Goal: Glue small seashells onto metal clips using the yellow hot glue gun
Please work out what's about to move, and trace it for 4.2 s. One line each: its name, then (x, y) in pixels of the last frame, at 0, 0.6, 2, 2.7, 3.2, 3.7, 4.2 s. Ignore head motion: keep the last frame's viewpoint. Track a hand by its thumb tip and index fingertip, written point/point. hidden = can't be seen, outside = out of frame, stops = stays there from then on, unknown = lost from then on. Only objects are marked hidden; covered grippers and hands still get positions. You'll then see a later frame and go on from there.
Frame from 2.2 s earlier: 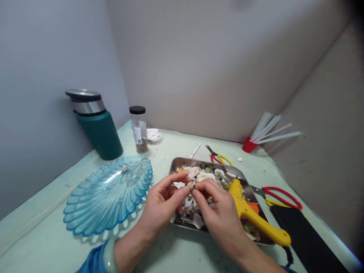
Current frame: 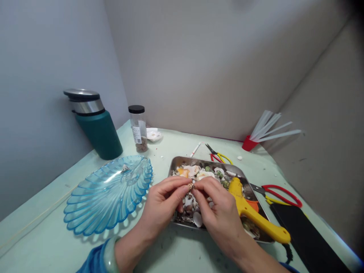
left hand: (189, 188)/(193, 184) (189, 186)/(187, 181) (189, 188)/(186, 185) (190, 189)/(186, 187) (191, 191)/(188, 179) stops

